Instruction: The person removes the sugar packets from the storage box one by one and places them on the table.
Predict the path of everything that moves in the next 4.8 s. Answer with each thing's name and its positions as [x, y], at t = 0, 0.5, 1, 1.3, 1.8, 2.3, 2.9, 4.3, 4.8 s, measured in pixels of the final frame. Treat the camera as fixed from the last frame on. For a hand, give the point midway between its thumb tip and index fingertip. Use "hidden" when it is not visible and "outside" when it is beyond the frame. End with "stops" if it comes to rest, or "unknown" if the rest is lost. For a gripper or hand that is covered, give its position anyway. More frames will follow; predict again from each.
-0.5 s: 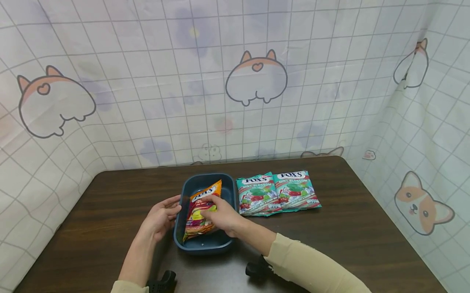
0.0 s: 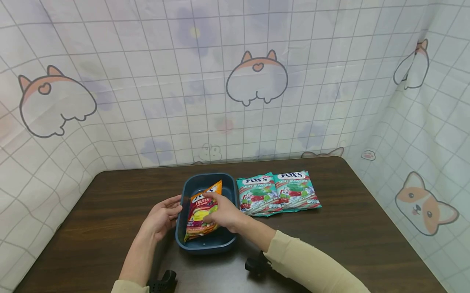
orange Fox's Fruits candy packets: [203, 212] [203, 209] [212, 204] [223, 201] [245, 198] [267, 198] [296, 194] [335, 186] [343, 187]
right hand: [203, 204] [203, 201] [212, 196] [224, 193] [245, 189] [268, 189] [297, 185] [334, 176] [339, 177]

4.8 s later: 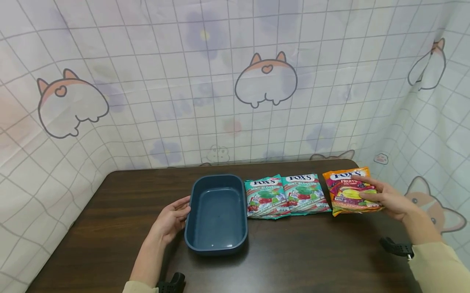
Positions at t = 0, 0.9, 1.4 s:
orange Fox's Fruits candy packets: [353, 191] [343, 188] [341, 188]
right hand: [349, 181] [336, 178] [333, 180]

